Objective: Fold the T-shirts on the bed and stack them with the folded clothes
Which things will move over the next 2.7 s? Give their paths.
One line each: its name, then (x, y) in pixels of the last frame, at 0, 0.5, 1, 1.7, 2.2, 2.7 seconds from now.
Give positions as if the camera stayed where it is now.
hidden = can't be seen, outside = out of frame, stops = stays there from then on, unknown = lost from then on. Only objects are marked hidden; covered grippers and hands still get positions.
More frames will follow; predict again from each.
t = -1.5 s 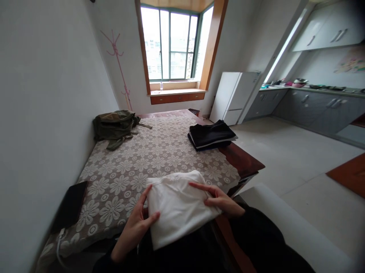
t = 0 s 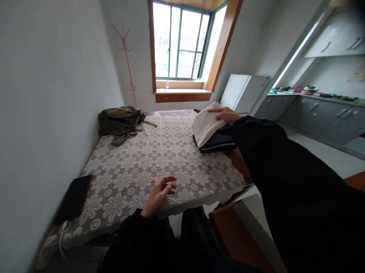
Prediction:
folded white T-shirt: (207, 124) (208, 123) (210, 125) (214, 127) (214, 129) (214, 131)

